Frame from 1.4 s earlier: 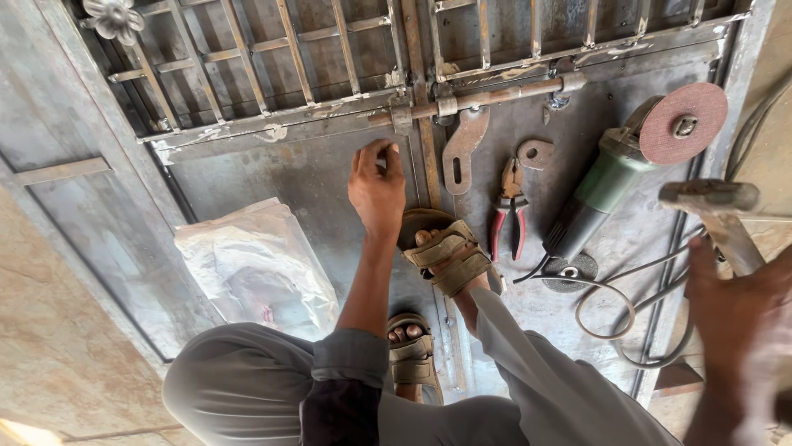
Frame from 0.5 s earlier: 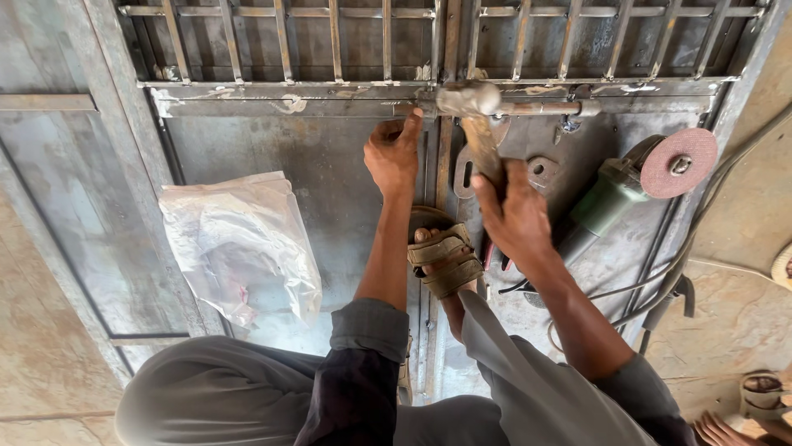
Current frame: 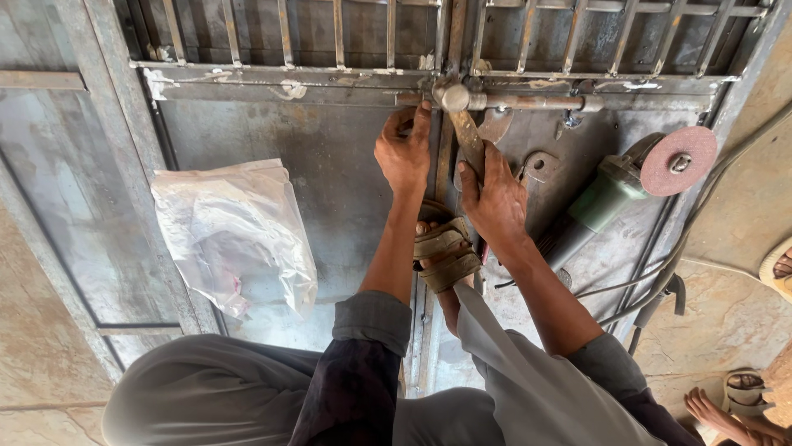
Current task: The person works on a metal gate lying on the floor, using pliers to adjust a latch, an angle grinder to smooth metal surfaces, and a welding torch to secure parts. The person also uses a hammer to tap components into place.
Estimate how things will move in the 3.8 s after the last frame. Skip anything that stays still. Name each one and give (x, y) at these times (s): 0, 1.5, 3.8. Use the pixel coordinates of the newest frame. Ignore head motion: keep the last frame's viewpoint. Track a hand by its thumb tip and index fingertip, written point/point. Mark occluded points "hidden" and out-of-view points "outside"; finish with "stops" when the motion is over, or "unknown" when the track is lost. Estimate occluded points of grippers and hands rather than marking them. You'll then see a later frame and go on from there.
hammer with wooden handle: (465, 129) (539, 187) hidden
left hand: (426, 99)/(420, 112) (420, 118)/(417, 99) unknown
right hand: (460, 159)/(483, 135) (526, 207)/(519, 220) (475, 155)/(477, 160)

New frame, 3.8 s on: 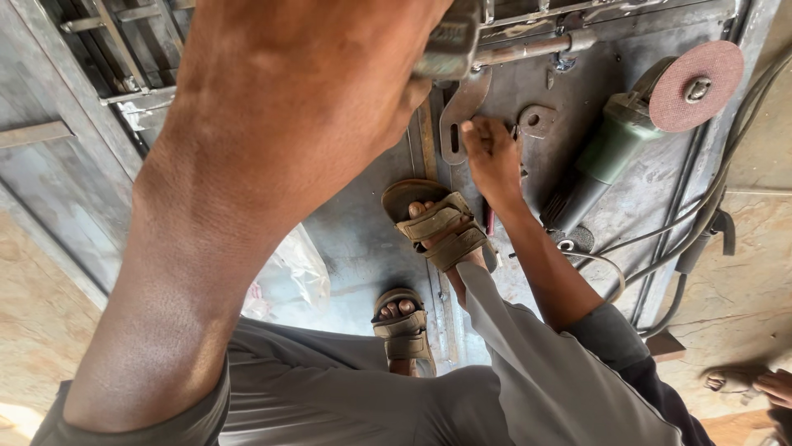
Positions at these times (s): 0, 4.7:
right hand: (465, 117)/(470, 121) (486, 121)/(495, 111)

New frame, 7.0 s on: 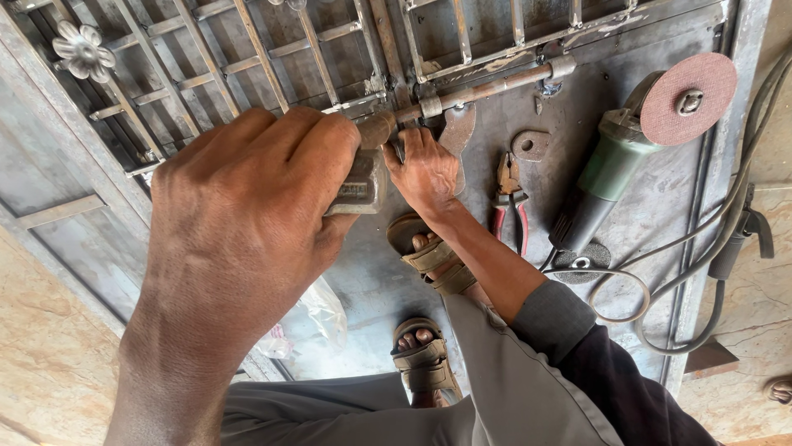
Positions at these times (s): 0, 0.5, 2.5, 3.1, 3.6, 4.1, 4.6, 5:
hammer with wooden handle: (359, 159) (361, 159) (308, 154) (331, 167) (334, 168) (334, 175) stops
welding electrode holder with rod: (734, 239) (734, 239) hidden hidden (696, 350) (574, 286) (611, 302) (581, 298)
left hand: (346, 198)/(331, 171) (353, 203)/(331, 173) (278, 157)/(250, 158) (311, 195)/(284, 180) (318, 172)/(294, 169) (343, 197)/(311, 185) (342, 200)/(310, 183) (339, 206)/(310, 187)

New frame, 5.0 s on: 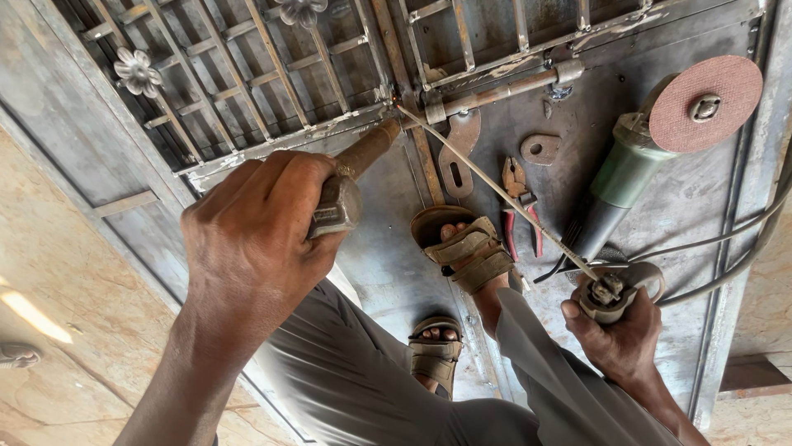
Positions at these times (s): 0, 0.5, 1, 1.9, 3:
hammer with wooden handle: (346, 171) (346, 177) (345, 180) (349, 176) (364, 174)
welding electrode holder with rod: (606, 296) (604, 293) (604, 294) (603, 288) (753, 364)
left hand: (351, 197)/(323, 180) (341, 175)/(324, 198) (358, 182)/(320, 193) (351, 187)/(325, 170) (357, 166)/(337, 159)
right hand: (567, 306)/(590, 280) (562, 302)/(583, 276) (564, 303)/(582, 278) (564, 301)/(583, 281) (688, 350)/(691, 324)

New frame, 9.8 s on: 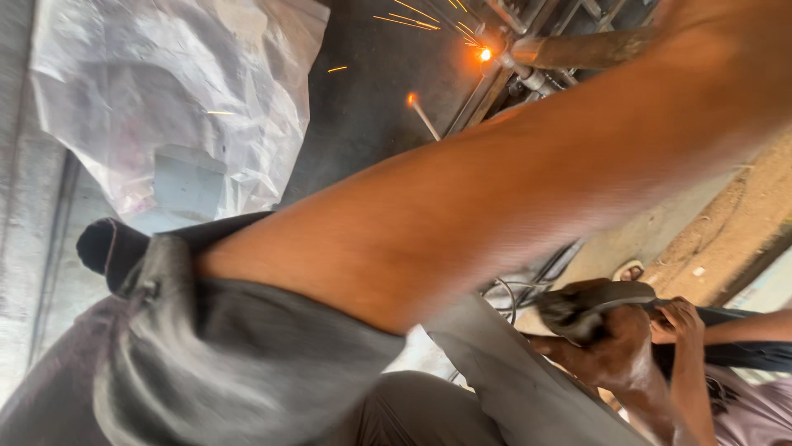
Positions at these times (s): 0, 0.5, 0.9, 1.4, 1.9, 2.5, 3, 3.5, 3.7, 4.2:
hammer with wooden handle: hidden (695, 52) (614, 62) (642, 69) (657, 74) (654, 74) (644, 76) stops
welding electrode holder with rod: (582, 307) (533, 313) (484, 293) (483, 285) stops
right hand: (532, 346)/(556, 313) (508, 315)/(507, 309) (463, 288)/(459, 287) (462, 280)/(457, 280) stops

